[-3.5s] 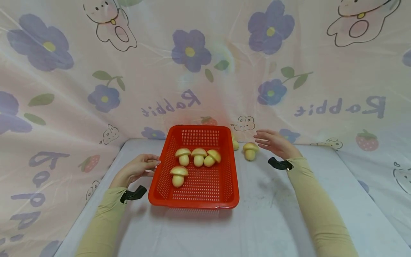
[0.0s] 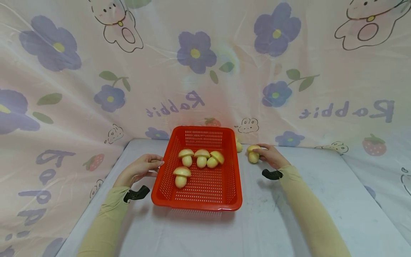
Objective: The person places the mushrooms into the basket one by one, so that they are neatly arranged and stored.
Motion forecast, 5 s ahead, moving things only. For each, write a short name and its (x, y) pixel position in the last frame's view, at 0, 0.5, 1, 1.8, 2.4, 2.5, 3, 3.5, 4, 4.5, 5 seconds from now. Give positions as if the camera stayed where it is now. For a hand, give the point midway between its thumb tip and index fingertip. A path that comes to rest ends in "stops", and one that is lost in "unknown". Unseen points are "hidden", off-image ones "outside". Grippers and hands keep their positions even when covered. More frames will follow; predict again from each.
pale yellow toy mushroom: (254, 153) (258, 155) (259, 152) (251, 149) (235, 148) (232, 149) (220, 152) (210, 155) (203, 158) (200, 164) (198, 170)
right hand: (257, 148) (261, 149) (263, 147) (254, 143) (238, 143) (234, 144) (222, 147) (211, 149) (204, 153) (200, 159) (199, 166)

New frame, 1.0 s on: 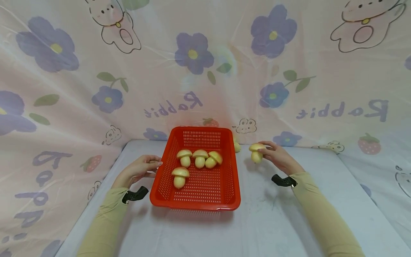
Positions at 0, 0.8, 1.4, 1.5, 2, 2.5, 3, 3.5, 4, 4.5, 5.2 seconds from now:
pale yellow toy mushroom: (257, 152) (249, 148) (233, 148) (230, 148) (219, 152) (208, 155) (202, 158) (198, 164) (196, 170) (197, 173) (196, 175)
right hand: (261, 147) (251, 143) (236, 143) (232, 144) (220, 147) (209, 149) (202, 154) (198, 160) (197, 166) (197, 167) (197, 171)

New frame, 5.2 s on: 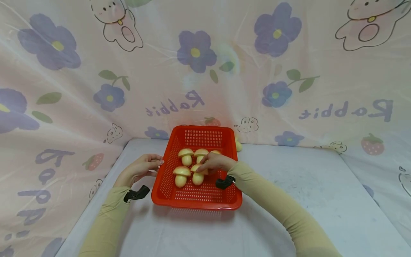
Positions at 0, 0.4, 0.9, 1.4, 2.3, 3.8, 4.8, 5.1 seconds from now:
right hand: (199, 170) (199, 171) (200, 167) (201, 164) (213, 144) (253, 140) (245, 147) (244, 146)

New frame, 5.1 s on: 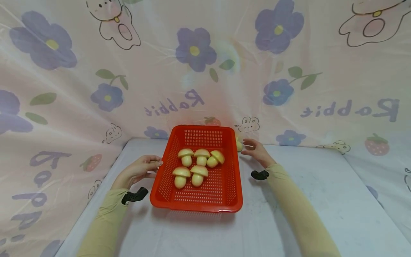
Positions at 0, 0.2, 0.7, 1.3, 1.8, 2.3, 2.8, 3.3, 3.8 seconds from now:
pale yellow toy mushroom: (239, 145) (239, 145) (239, 144) (239, 143) (239, 144) (241, 146) (245, 149) (247, 153) (255, 156)
right hand: (244, 147) (243, 146) (240, 145) (239, 145) (240, 146) (243, 147) (249, 151) (253, 156) (261, 155)

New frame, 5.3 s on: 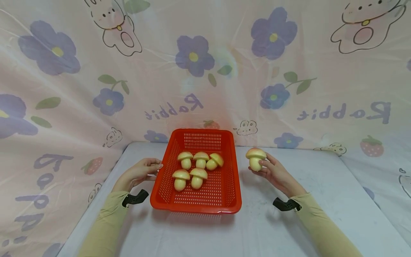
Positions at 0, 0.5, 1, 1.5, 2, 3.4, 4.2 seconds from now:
pale yellow toy mushroom: (256, 158) (255, 158) (248, 157) (235, 156) (228, 156) (214, 161) (213, 171)
right hand: (259, 157) (257, 155) (250, 155) (237, 153) (229, 151) (215, 158) (213, 169)

